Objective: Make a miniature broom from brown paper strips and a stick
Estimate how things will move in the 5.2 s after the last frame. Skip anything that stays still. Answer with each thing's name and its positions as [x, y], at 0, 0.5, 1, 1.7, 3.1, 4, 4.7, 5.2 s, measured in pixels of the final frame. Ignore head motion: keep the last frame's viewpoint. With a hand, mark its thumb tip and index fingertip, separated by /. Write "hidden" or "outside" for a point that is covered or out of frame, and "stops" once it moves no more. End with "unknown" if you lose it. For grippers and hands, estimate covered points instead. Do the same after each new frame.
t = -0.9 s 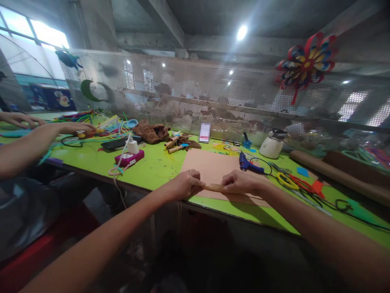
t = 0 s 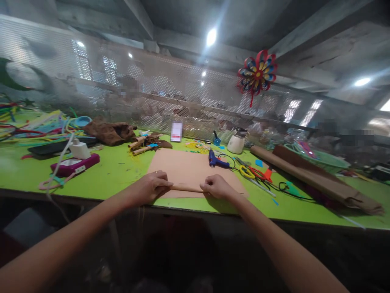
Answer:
right hand: [204, 186]/[209, 194] [202, 187]/[201, 189] [200, 193]/[201, 192] [206, 190]/[205, 195] [187, 178]/[187, 179] [178, 173]/[181, 179] [187, 186]/[182, 186] [186, 184]/[184, 187]

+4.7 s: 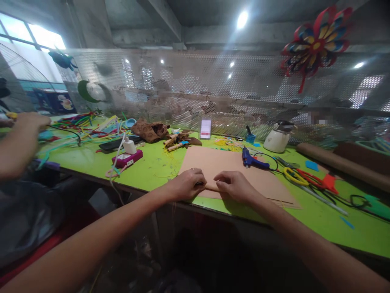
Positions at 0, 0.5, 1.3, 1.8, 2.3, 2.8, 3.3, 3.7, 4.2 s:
right hand: [219, 184]/[213, 183] [217, 182]/[215, 185] [218, 188]/[214, 188] [212, 186]/[213, 190] [215, 185]/[213, 187] [219, 187]/[220, 190] [225, 187]/[231, 193] [227, 187]/[230, 192] [221, 185]/[224, 191]

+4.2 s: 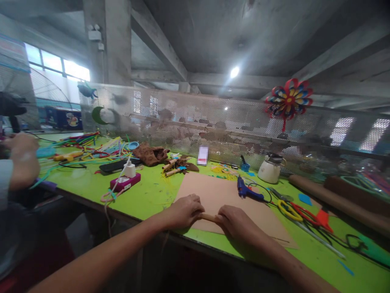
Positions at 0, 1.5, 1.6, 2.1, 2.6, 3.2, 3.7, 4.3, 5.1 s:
right hand: [219, 216]/[222, 223] [226, 218]/[226, 225] [224, 223]/[228, 229] [222, 224]/[221, 223] [222, 221]/[220, 225] [221, 222]/[224, 230] [224, 207]/[223, 211] [217, 207]/[219, 209] [215, 203]/[217, 207]

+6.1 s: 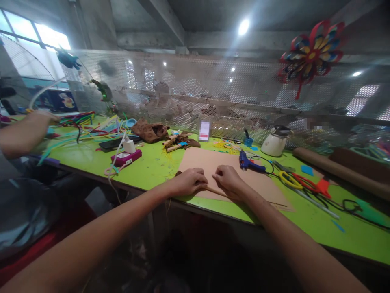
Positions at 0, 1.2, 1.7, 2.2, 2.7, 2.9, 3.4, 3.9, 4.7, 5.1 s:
right hand: [215, 176]/[216, 178] [226, 193]/[229, 197] [226, 195]/[230, 199] [227, 191]/[227, 195] [228, 189]/[228, 192] [229, 189]/[231, 194] [233, 189]/[236, 199] [234, 190]/[229, 191] [233, 191]/[237, 199] [228, 190]/[230, 195]

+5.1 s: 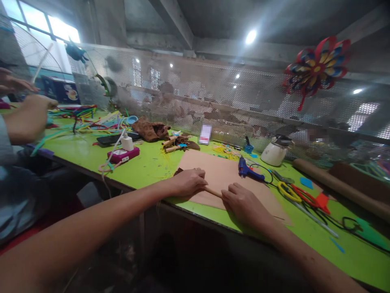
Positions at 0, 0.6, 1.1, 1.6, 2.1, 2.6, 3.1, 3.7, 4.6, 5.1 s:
miniature broom with rolled brown paper handle: [210, 190] [208, 188] [209, 187] [209, 188] [209, 186] [209, 185] [209, 185] [210, 183] [209, 183] [208, 179]
left hand: [207, 188]/[204, 190] [207, 184]/[201, 188] [206, 185]/[201, 187] [205, 183]/[202, 187] [205, 183]/[201, 186] [206, 183]/[200, 187] [207, 183]/[201, 186] [208, 181]/[205, 184] [208, 180]/[204, 183] [214, 182]/[219, 186]
right hand: [224, 198]/[226, 203] [225, 196]/[226, 202] [225, 190]/[229, 196] [231, 192]/[231, 193] [231, 189]/[232, 198] [231, 185]/[233, 193] [230, 184]/[227, 185] [227, 188]/[231, 196] [226, 190]/[226, 196] [226, 193]/[226, 198]

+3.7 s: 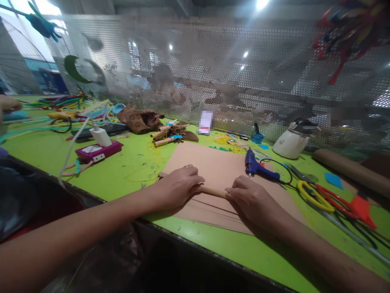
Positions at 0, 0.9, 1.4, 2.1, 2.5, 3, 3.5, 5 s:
miniature broom with rolled brown paper handle: [206, 190] [204, 191] [203, 184] [210, 164] [216, 163] [218, 157] [211, 154] [211, 152]
left hand: [203, 188]/[199, 191] [203, 187]/[198, 190] [211, 192]/[217, 198] [229, 177]/[220, 170] [229, 170]/[228, 171] [233, 161]/[230, 163] [229, 165]/[225, 167] [222, 155]/[219, 161]
right hand: [229, 196]/[234, 206] [228, 200]/[228, 206] [227, 202]/[228, 209] [240, 209]/[231, 192] [239, 210]/[231, 191] [239, 198]/[232, 182] [230, 196]/[223, 180] [220, 199]/[214, 183]

